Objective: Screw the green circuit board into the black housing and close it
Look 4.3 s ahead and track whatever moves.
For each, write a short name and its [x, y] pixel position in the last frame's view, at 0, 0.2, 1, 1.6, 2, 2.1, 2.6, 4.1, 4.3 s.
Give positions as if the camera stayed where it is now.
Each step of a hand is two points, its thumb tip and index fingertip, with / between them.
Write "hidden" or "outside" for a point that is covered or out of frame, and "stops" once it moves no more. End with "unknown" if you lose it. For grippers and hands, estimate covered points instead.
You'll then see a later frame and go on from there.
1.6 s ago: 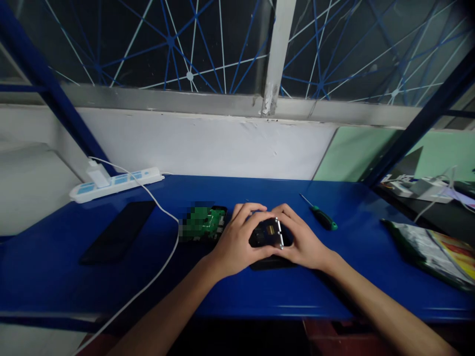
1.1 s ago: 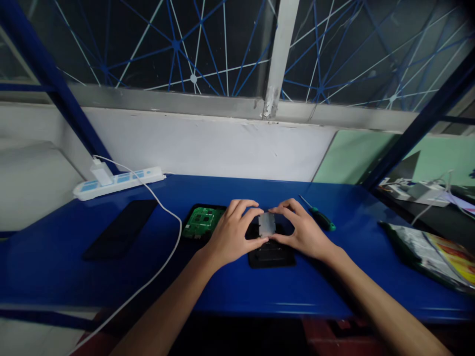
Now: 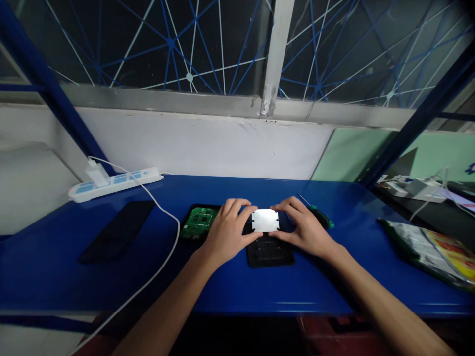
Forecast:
silver metal plate with yellow pad: [265, 221] [264, 222] [265, 229] [265, 226] [264, 223] [263, 223] [264, 234] [267, 240] [267, 238]
left hand: [258, 232]/[258, 209] [258, 234]/[257, 211] [267, 239]/[265, 217] [268, 239]/[265, 216] [261, 235]/[260, 214] [261, 235]/[260, 214] [264, 247]/[260, 232] [270, 247]/[261, 233] [269, 242]/[264, 229]
right hand: [272, 232]/[271, 210] [272, 234]/[270, 212] [266, 252]/[264, 210] [270, 237]/[266, 214] [272, 233]/[268, 210] [272, 233]/[269, 211] [273, 248]/[268, 225] [284, 214]/[281, 212] [286, 212]/[284, 210]

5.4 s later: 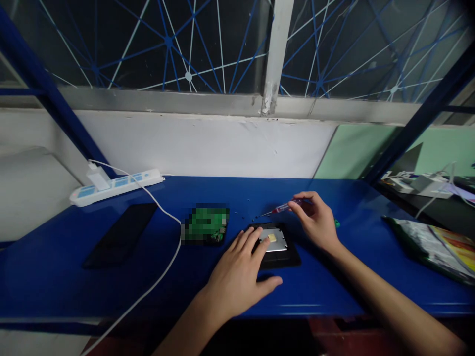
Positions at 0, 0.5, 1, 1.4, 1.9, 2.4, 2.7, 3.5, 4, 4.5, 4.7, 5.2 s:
screwdriver with clear purple and red handle: [283, 208] [282, 208] [283, 208] [295, 208] [295, 207] [294, 207] [295, 208] stops
left hand: [279, 282]/[271, 241] [279, 279]/[271, 240] [278, 275]/[271, 242] [260, 260]/[267, 244] [281, 247]/[276, 227] [277, 249]/[277, 228] [275, 247]/[277, 233] [277, 247]/[280, 235] stops
right hand: [290, 204]/[295, 199] [289, 204]/[293, 200] [291, 203]/[295, 199] [304, 194]/[304, 188] [305, 191]/[302, 187] [302, 192]/[299, 189] [304, 192]/[301, 188] [304, 192]/[302, 188] [304, 192]/[302, 189] [303, 194]/[302, 187] stops

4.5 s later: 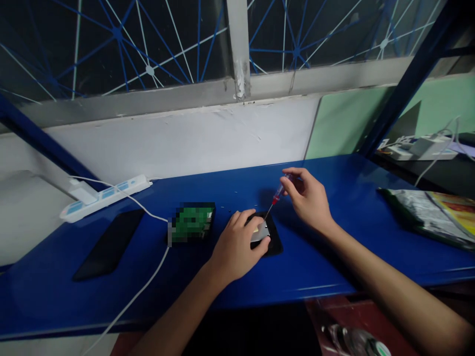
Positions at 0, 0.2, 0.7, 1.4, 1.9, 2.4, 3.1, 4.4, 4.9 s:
screwdriver with clear purple and red handle: [277, 196] [277, 197] [276, 199] [271, 198] [262, 197] stops
left hand: [264, 238]/[265, 225] [264, 238]/[265, 225] [265, 239]/[265, 226] [265, 238]/[263, 223] [269, 243]/[262, 217] [279, 262]/[266, 217] stops
right hand: [283, 179]/[283, 173] [283, 179]/[283, 173] [281, 183]/[281, 174] [276, 190]/[270, 174] [260, 189]/[252, 176] [259, 195]/[255, 184] [265, 190]/[258, 177] [263, 193]/[258, 178] [271, 189]/[259, 172]

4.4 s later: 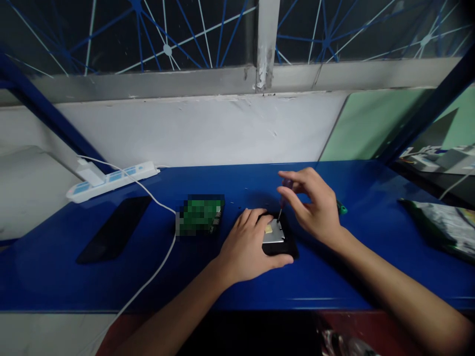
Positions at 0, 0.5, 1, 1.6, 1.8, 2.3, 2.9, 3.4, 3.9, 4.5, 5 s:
right hand: [282, 191]/[279, 175] [292, 188]/[281, 168] [283, 191]/[279, 171] [281, 193]/[279, 175] [286, 191]/[277, 177] [279, 194]/[278, 171] [281, 193]/[280, 170] [294, 188]/[281, 166] [278, 194]/[281, 169] [281, 194]/[278, 170] [288, 189]/[278, 172]

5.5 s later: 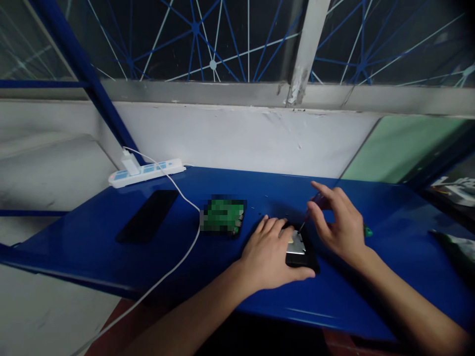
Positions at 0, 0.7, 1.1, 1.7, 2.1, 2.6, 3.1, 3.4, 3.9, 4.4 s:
silver metal plate with yellow pad: [292, 241] [286, 248] [286, 248] [284, 232] stops
screwdriver with clear purple and red handle: [310, 215] [294, 207] [296, 206] [311, 208] [313, 212] [311, 216] stops
left hand: [317, 279]/[297, 230] [311, 286]/[290, 236] [311, 286]/[290, 236] [305, 263]/[291, 225] [302, 262]/[291, 226] [303, 264]/[293, 229] [307, 272]/[297, 241] [306, 270]/[298, 243] [306, 262]/[297, 245] [305, 262]/[295, 245]
right hand: [312, 204]/[311, 184] [301, 203]/[305, 195] [305, 200]/[312, 191] [323, 194]/[325, 185] [322, 194]/[323, 186] [317, 196]/[317, 188] stops

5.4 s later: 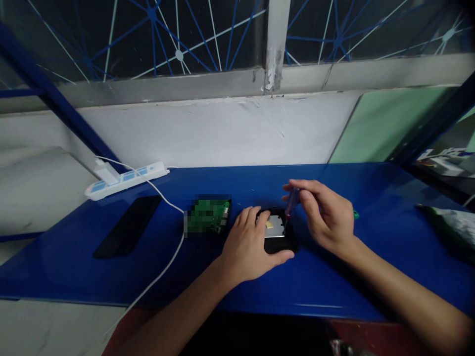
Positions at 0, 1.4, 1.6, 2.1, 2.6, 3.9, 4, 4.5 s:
right hand: [302, 196]/[289, 183] [302, 196]/[284, 180] [291, 200]/[285, 181] [297, 200]/[285, 175] [300, 201]/[285, 178] [298, 201]/[286, 182] [302, 200]/[290, 175] [284, 209]/[283, 191]

